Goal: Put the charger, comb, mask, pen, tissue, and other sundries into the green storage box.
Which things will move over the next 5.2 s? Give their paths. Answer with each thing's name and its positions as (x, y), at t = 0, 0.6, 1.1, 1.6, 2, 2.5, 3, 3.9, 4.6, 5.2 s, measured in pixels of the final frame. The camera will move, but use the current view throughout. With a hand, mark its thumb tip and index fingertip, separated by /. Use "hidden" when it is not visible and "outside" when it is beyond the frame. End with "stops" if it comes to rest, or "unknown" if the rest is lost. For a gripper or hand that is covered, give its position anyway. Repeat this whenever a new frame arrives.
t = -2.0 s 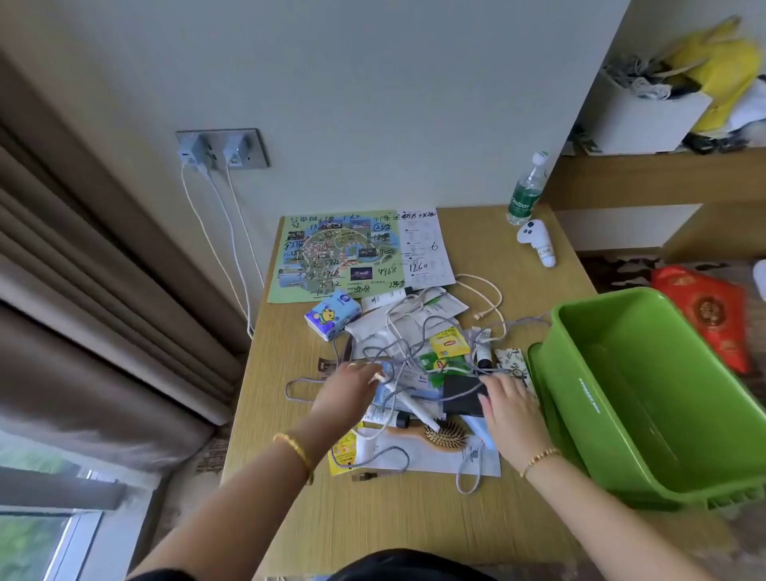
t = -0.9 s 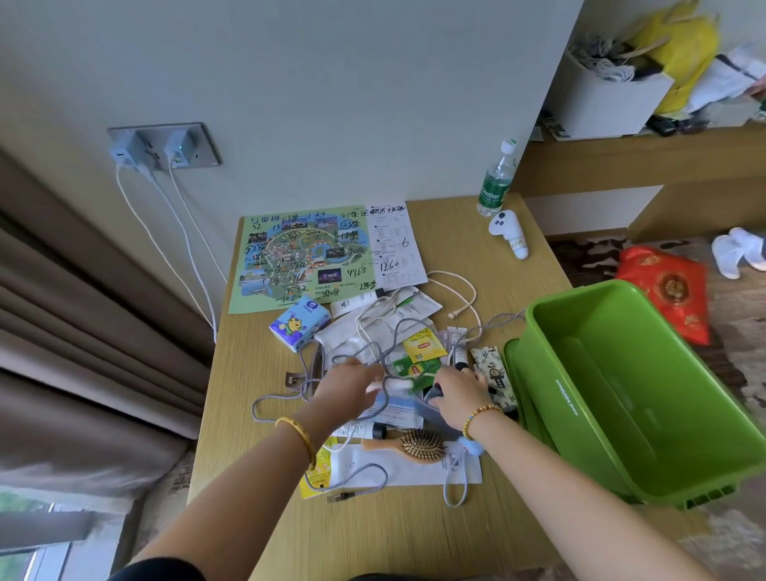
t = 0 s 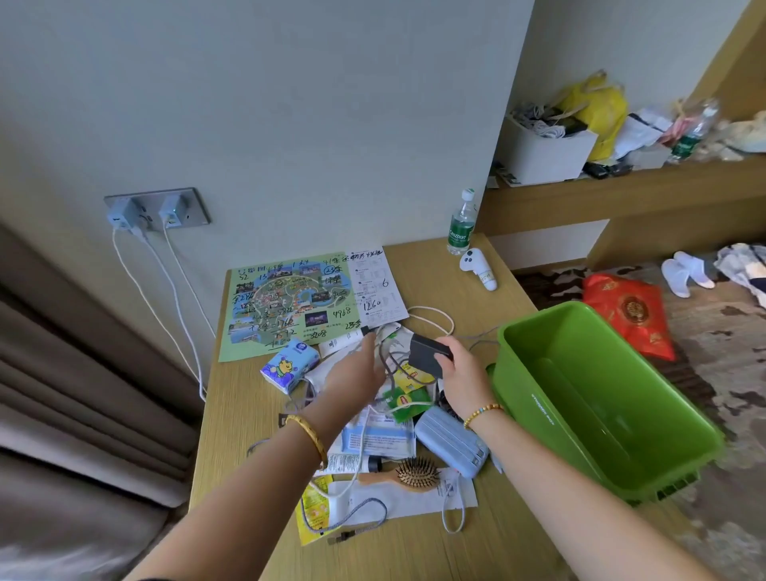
white marker pen: (375, 385) (365, 385) (364, 402) (438, 327) (559, 336) (542, 386) hidden hidden hidden hidden
flat black case: (430, 356) (401, 395) (411, 400) (493, 342) (604, 359) (565, 390) (551, 401) stops
wooden hairbrush: (405, 474) (405, 474) (405, 474) (405, 474) (405, 474) (405, 474) (405, 474) (405, 474) (410, 453) (405, 383)
light blue power bank with strap: (451, 441) (451, 441) (451, 441) (451, 441) (451, 441) (451, 441) (451, 441) (451, 441) (445, 435) (444, 427)
left hand: (375, 358)/(369, 331) (371, 383)/(370, 378) (356, 381)/(369, 357) (443, 331)/(440, 328) (561, 329)/(566, 329) (541, 394)/(533, 387) (510, 317)/(510, 314) (376, 489)/(396, 451) (399, 452)/(397, 446) (402, 389)/(392, 375)
right hand: (440, 353)/(431, 343) (392, 352)/(399, 378) (402, 358)/(392, 375) (499, 305)/(485, 320) (607, 351)/(605, 343) (569, 376)/(558, 367) (557, 332)/(543, 325) (454, 463)/(461, 423) (444, 467)/(474, 433) (446, 426)/(461, 420)

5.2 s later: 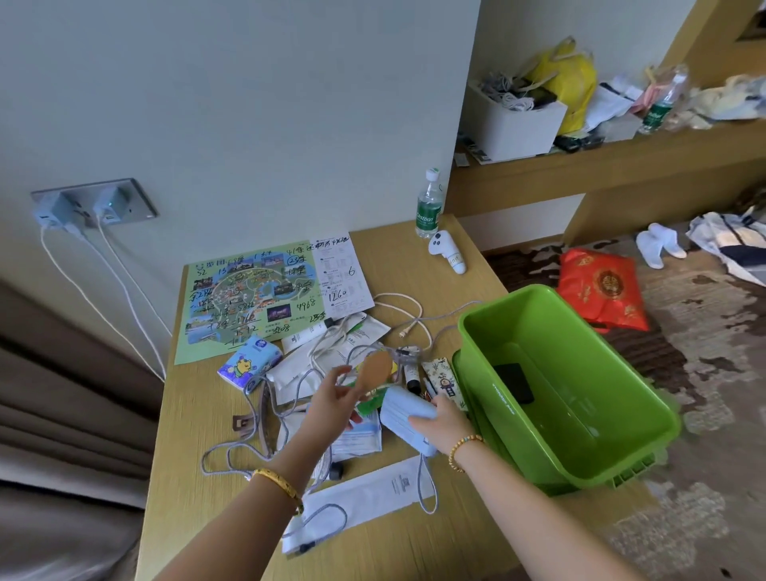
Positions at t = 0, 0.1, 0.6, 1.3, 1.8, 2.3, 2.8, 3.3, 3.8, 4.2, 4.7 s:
wooden hairbrush: (367, 376) (368, 350) (485, 294) (513, 332) (517, 346) (522, 394) (522, 394) hidden hidden hidden hidden
light blue power bank with strap: (409, 418) (411, 400) (567, 321) (535, 368) stops
long white paper packet: (359, 502) (359, 502) (359, 502) (359, 502) (359, 502) (359, 502) (359, 502) (359, 502) (388, 450) (365, 397) (530, 344)
slim light blue pen: (430, 386) (430, 386) (430, 386) (430, 386) (430, 386) (430, 386) (430, 386) (430, 386) (428, 414) (444, 437) (615, 367)
left hand: (360, 384)/(352, 369) (362, 357)/(349, 344) (481, 305)/(487, 306) (503, 347)/(513, 333) (523, 363)/(516, 347) (518, 341)/(526, 328) (396, 403)/(400, 392) (386, 506)/(374, 454) (401, 465)/(385, 443) (387, 430)/(378, 413) (498, 364)/(517, 342)
right hand: (410, 417)/(426, 410) (412, 397)/(425, 393) (574, 320)/(593, 323) (545, 371)/(556, 367) (554, 372)/(543, 376) (548, 364)/(533, 363) (428, 359)/(414, 353) (441, 451)/(441, 417) (441, 425)/(439, 411) (452, 454)/(451, 439) (631, 398)/(597, 384)

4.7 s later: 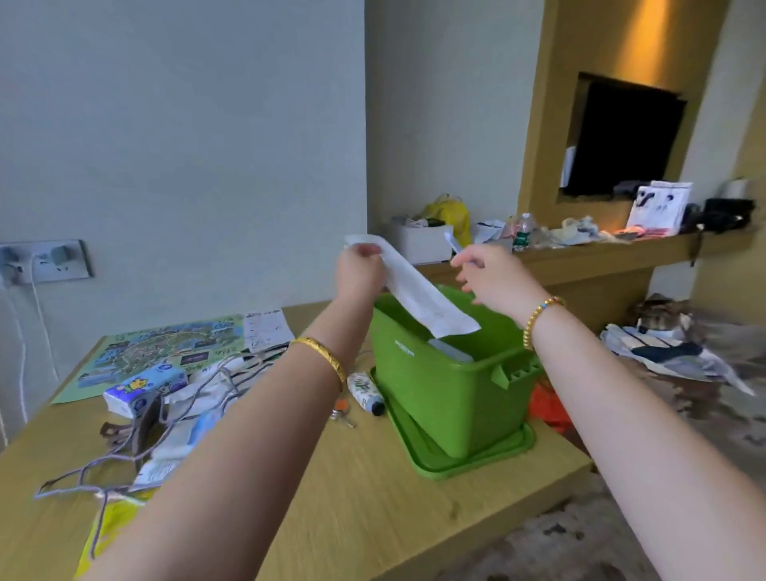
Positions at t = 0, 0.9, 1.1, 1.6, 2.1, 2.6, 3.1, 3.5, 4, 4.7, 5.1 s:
blue wet wipe packet: (237, 423) (237, 423) (237, 423) (237, 423) (251, 428) (275, 418) (278, 392) (288, 335) (459, 288) hidden hidden
white tube with black cap: (180, 465) (180, 465) (180, 465) (180, 465) (180, 465) (206, 469) (220, 418) (237, 356) (415, 283) hidden hidden
left hand: (370, 263)/(386, 253) (312, 335)/(313, 316) (244, 393)/(246, 370) (223, 422)/(227, 398) (230, 449)/(215, 425) (230, 473)/(228, 445) (234, 414)/(224, 396) (238, 332)/(237, 333) (402, 245)/(387, 265) (379, 303)/(376, 291) (315, 419)/(338, 396)
right hand: (471, 261)/(448, 264) (350, 309)/(333, 307) (299, 383)/(283, 379) (250, 444)/(260, 404) (277, 430)/(274, 405) (317, 415)/(308, 399) (317, 393)/(305, 397) (336, 348)/(322, 356) (504, 276)/(499, 282) (456, 305)/(440, 295) (365, 408)/(351, 391)

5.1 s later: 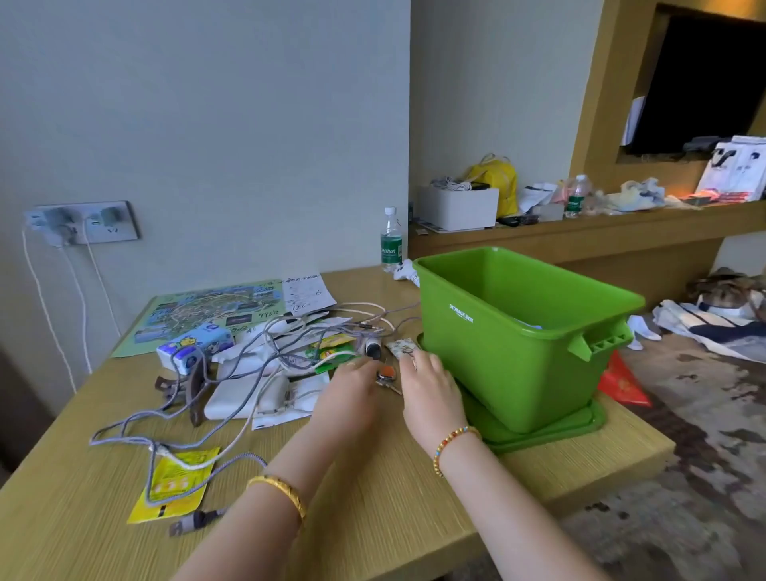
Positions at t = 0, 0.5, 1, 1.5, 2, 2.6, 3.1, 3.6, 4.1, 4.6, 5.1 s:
bunch of keys with orange tag: (387, 376) (387, 376) (373, 384) (345, 388) (373, 291) (488, 254) hidden hidden hidden hidden hidden
patterned hand cream tube: (403, 350) (403, 350) (405, 366) (399, 365) (423, 271) (539, 307) hidden hidden hidden hidden hidden
yellow sachet: (175, 484) (175, 484) (175, 484) (175, 484) (175, 484) (175, 484) (175, 484) (175, 484) (175, 484) (175, 484) (189, 461)
left hand: (363, 385)/(385, 363) (368, 385)/(375, 362) (364, 370)/(363, 376) (319, 356)/(323, 366) (358, 248)/(356, 256) (477, 204)/(478, 211) (499, 263)/(492, 275) (345, 299)/(358, 302) (172, 423)/(187, 414) (208, 473)/(214, 422) (235, 471)/(217, 434)
right hand: (416, 376)/(400, 358) (417, 386)/(409, 364) (415, 387)/(415, 364) (406, 382)/(417, 372) (434, 268)/(439, 260) (554, 296)/(577, 305) (597, 283)/(556, 290) (402, 300)/(380, 292) (276, 432)/(248, 419) (231, 478)/(233, 433) (340, 411)/(318, 386)

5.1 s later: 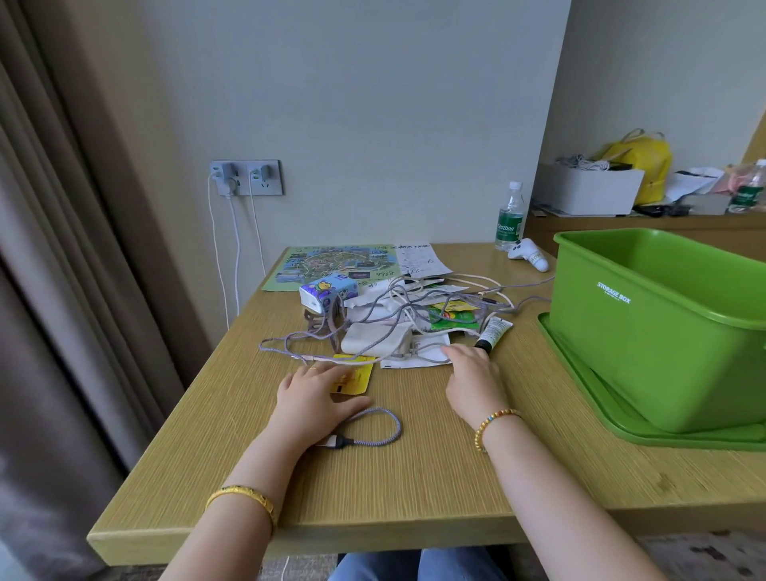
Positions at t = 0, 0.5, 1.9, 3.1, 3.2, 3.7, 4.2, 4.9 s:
yellow sachet: (351, 375) (361, 379) (405, 324) hidden hidden hidden hidden hidden
small white packet: (416, 352) (416, 351) (437, 335) (694, 304) hidden hidden hidden hidden
left hand: (370, 397)/(353, 365) (338, 384)/(346, 375) (392, 334)/(393, 314) (621, 257)/(606, 241) (579, 264)/(571, 248) (356, 331)/(356, 313) (346, 351)/(331, 331) (334, 335)/(333, 343)
right hand: (461, 369)/(440, 342) (435, 356)/(439, 350) (478, 358)/(463, 343) (733, 248)/(720, 267) (680, 234)/(655, 242) (412, 323)/(398, 313) (376, 345)/(394, 348) (356, 359)/(378, 325)

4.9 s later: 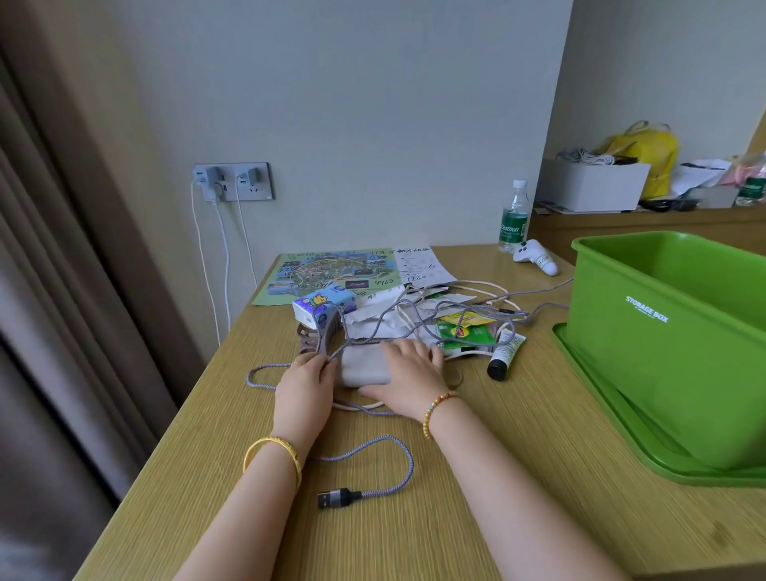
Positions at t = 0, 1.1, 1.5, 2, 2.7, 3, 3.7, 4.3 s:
white power bank: (369, 365) (351, 337) (369, 273) (624, 165) (700, 315) hidden hidden hidden
small pale tube with black cap: (504, 356) (504, 356) (504, 356) (504, 356) (504, 356) (504, 356) (511, 359) (518, 344)
green tea bag packet: (467, 337) (467, 337) (467, 337) (467, 337) (467, 337) (467, 337) (467, 337) (488, 333)
left hand: (332, 359)/(331, 367) (333, 333)/(334, 334) (349, 272)/(351, 253) (541, 195)/(548, 140) (632, 297)/(624, 264) (567, 313)/(563, 307) (475, 369)/(493, 358) (476, 339)/(470, 324)
right hand: (357, 385)/(380, 344) (350, 366)/(384, 302) (386, 286)/(404, 246) (634, 179)/(672, 153) (758, 321)/(731, 332) (700, 243)/(637, 222) (489, 368)/(488, 364) (533, 370)/(517, 362)

